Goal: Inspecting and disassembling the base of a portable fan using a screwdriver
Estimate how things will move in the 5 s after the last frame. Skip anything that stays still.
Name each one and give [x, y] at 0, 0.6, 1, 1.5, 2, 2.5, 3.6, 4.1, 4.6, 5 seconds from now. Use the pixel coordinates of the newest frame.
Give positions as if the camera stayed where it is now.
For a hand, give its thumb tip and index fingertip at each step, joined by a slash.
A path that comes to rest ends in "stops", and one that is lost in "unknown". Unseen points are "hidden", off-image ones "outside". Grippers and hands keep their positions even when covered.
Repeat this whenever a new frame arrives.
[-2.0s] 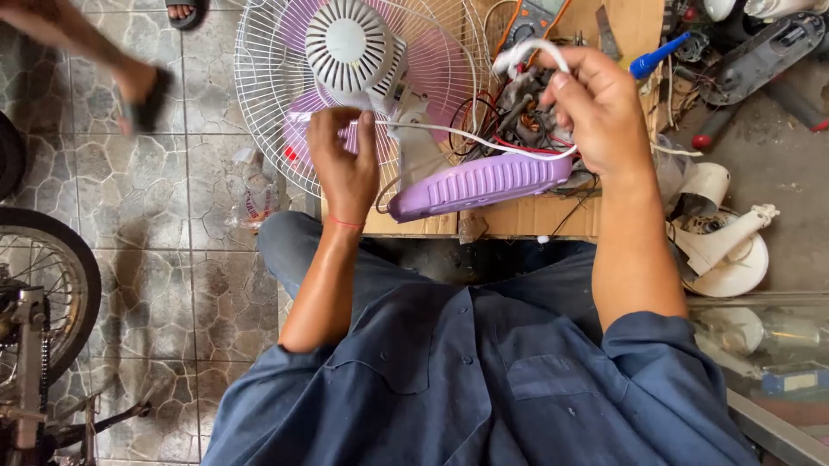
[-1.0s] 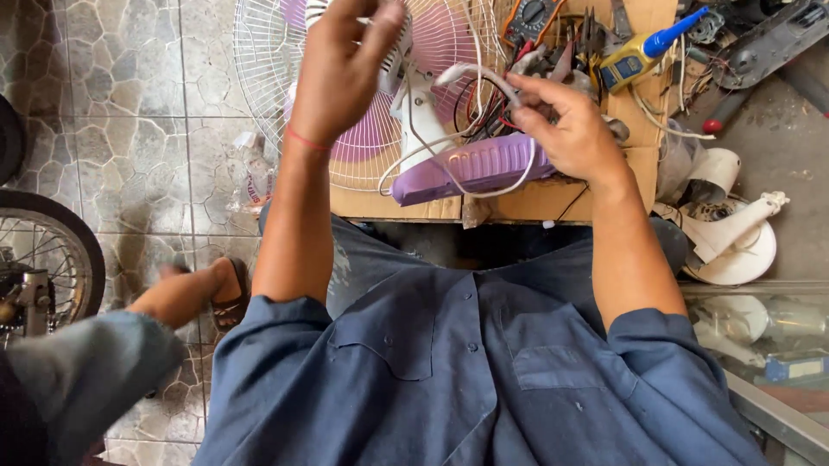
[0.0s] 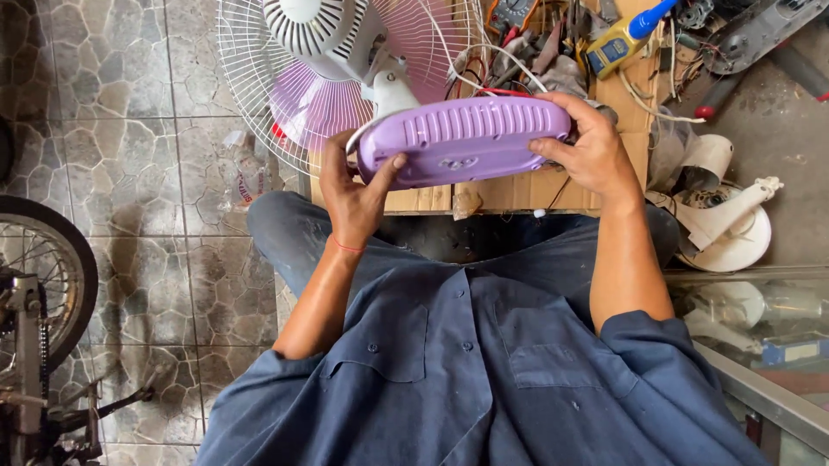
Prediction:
purple and white table fan: [402, 110] [406, 85] [409, 70] [419, 98] [410, 83] [414, 84] [408, 87] [410, 86] [395, 77] [395, 80]
clear-handled screwdriver: hidden hidden hidden hidden hidden hidden [494, 102] [487, 98] [484, 57] [460, 69]
left hand: [403, 157]/[363, 132] [351, 71]/[307, 35] [324, 51]/[279, 29] [384, 137]/[379, 109] [374, 99]/[363, 88] [381, 109]/[373, 99] [399, 114]/[394, 94] [404, 113]/[402, 95] [371, 104]/[374, 84] [375, 106]/[375, 92]
right hand: [527, 147]/[534, 97] [550, 99]/[550, 62] [553, 58]/[551, 23] [556, 94]/[565, 45] [468, 185]/[475, 184] [461, 160]/[454, 161] [500, 125]/[487, 108] [493, 108]/[468, 74] [475, 63]/[497, 40] [449, 79]/[461, 58]

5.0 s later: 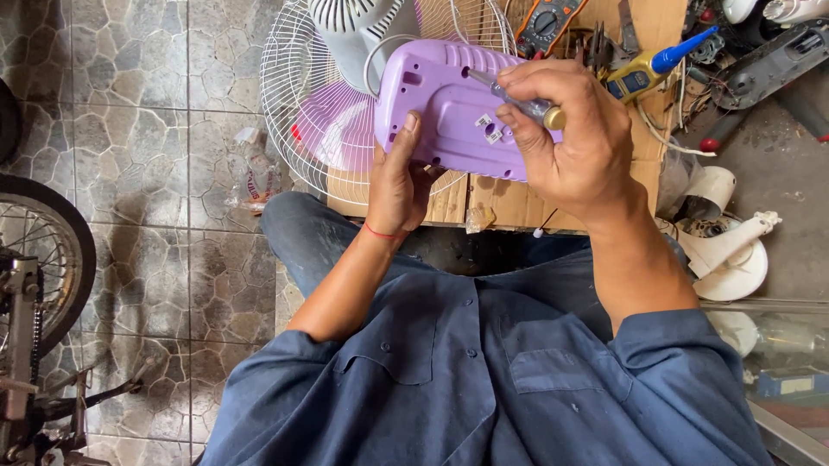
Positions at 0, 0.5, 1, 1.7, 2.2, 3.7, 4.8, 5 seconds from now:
clear-handled screwdriver: [518, 98] [524, 85] [523, 91] [532, 96] [524, 90] [529, 95] [543, 95] [546, 97]
left hand: [415, 121]/[412, 107] [431, 120]/[424, 105] [456, 132]/[425, 88] [458, 134]/[430, 88] [450, 128]/[422, 87] stops
right hand: [506, 106]/[520, 88] [518, 92]/[528, 77] [561, 119]/[527, 139] [554, 135]/[533, 138] [545, 142]/[524, 156] [532, 100]/[560, 116] [520, 93]/[546, 98] [525, 94]/[556, 90]

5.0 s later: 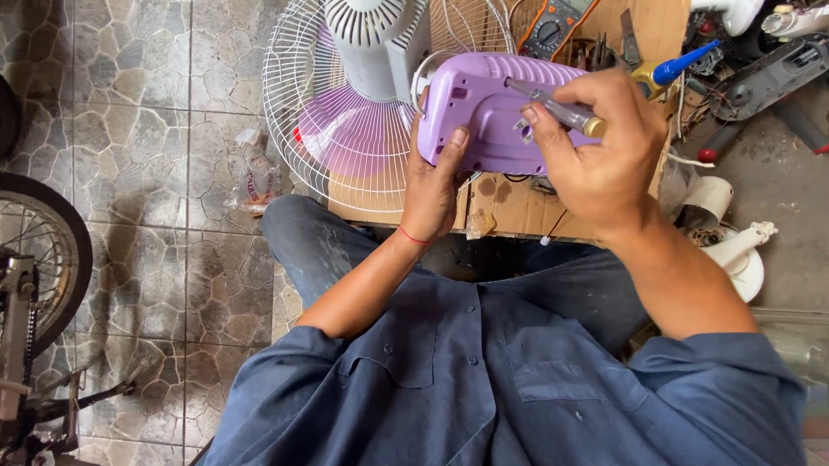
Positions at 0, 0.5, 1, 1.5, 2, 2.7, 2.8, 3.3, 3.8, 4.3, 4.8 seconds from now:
purple and white table fan: [444, 101] [447, 101] [448, 99] [450, 97] [449, 96] [452, 94] [453, 98] [461, 93] stops
clear-handled screwdriver: [554, 106] [544, 95] [545, 95] [549, 106] [545, 92] [551, 89] [555, 93] [620, 139] [577, 146] [567, 136] [564, 141]
left hand: [459, 133]/[431, 91] [463, 133]/[433, 91] [463, 131]/[433, 91] [462, 132]/[433, 94] [460, 126]/[430, 90] [459, 128]/[434, 94] [459, 129]/[436, 96] [455, 126]/[443, 101] [447, 118]/[435, 105] stops
right hand: [533, 102]/[564, 99] [536, 111]/[557, 99] [545, 105]/[571, 112] [577, 122]/[537, 124] [545, 112]/[557, 96] [558, 116]/[565, 94] [573, 105]/[564, 95] [660, 145]/[665, 130] [593, 155]/[593, 149] [578, 147]/[580, 137] [571, 155]/[574, 149]

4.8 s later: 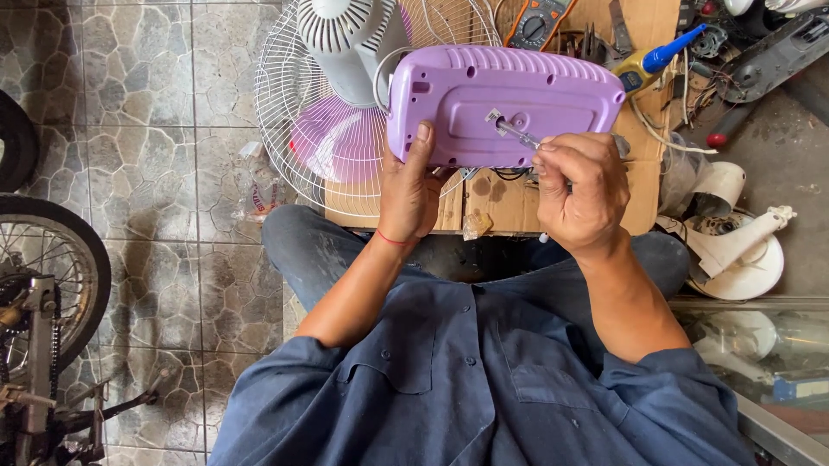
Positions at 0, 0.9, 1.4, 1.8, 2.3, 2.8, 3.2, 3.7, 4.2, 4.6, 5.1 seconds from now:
clear-handled screwdriver: [532, 142] [535, 138] [505, 189] [483, 193] [493, 190] [483, 182] stops
left hand: [423, 125]/[415, 112] [425, 121]/[411, 103] [425, 123]/[410, 105] [428, 122]/[410, 104] [432, 122]/[401, 98] stops
right hand: [541, 157]/[543, 150] [525, 144]/[524, 132] [505, 200]/[513, 191] [471, 206]/[481, 199] [480, 201]/[496, 180] [487, 204]/[480, 188] [483, 204]/[467, 191] [476, 199]/[465, 187] [476, 205]/[466, 195] [480, 200]/[469, 192] [473, 207]/[466, 195]

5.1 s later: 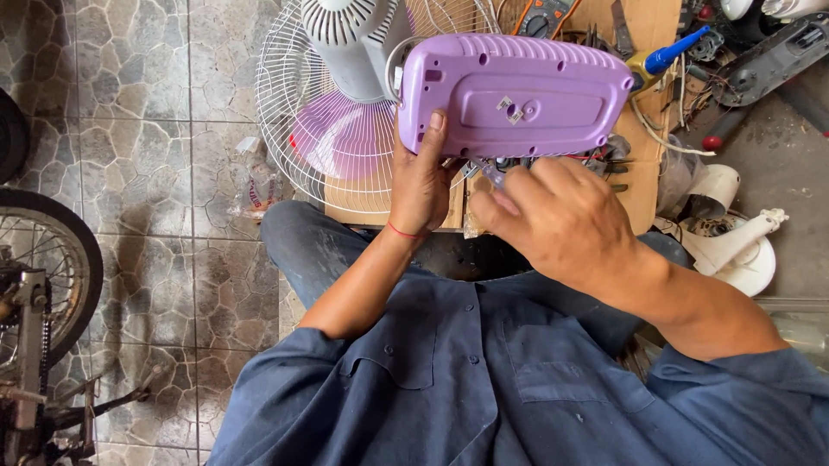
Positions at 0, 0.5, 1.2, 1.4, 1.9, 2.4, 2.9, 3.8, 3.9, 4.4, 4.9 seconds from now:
clear-handled screwdriver: [496, 177] [491, 175] [514, 166] [606, 138] [561, 125] [546, 123] [539, 126] [530, 119] [533, 114] [545, 129] [560, 128]
left hand: [440, 113]/[406, 90] [440, 111]/[406, 89] [437, 112]/[409, 90] [439, 118]/[426, 94] [431, 111]/[415, 93] [430, 114]/[418, 97] [435, 116]/[420, 99] [440, 117]/[416, 92] stops
right hand: [489, 203]/[481, 191] [481, 211]/[474, 204] [529, 181]/[518, 177] [620, 145]/[650, 143] [570, 133]/[572, 131] [549, 132]/[555, 124] [544, 145]/[554, 132] [573, 156]/[543, 162] [562, 148]/[531, 146] [549, 140]/[571, 149] [552, 130]/[595, 125]

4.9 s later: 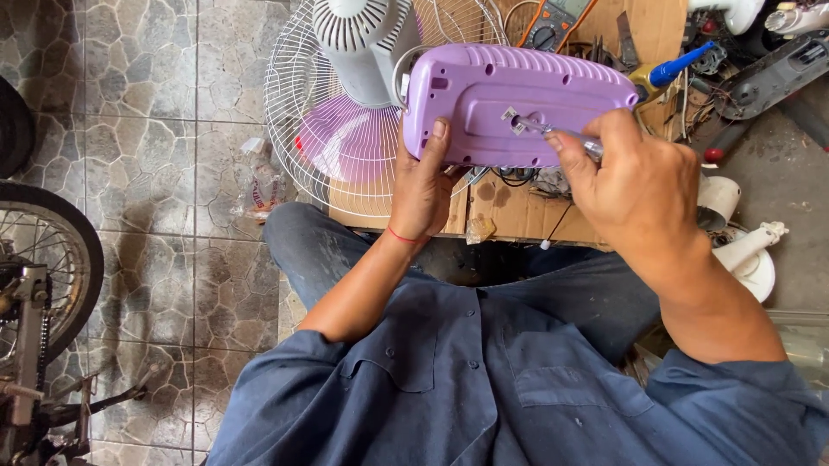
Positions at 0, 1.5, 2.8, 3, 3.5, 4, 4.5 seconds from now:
clear-handled screwdriver: [563, 137] [548, 137] [548, 135] [557, 129] [666, 100] [659, 121] [596, 118]
left hand: [442, 127]/[426, 99] [444, 127]/[432, 101] [440, 126]/[428, 102] [440, 125]/[431, 105] [426, 132]/[421, 108] [408, 131]/[412, 109] [408, 127]/[413, 112]
right hand: [556, 139]/[598, 134] [594, 143]/[561, 144] [555, 153]/[558, 142] [580, 143]/[567, 134] [690, 106]/[709, 97] [674, 137]/[694, 131] [600, 129]/[600, 128]

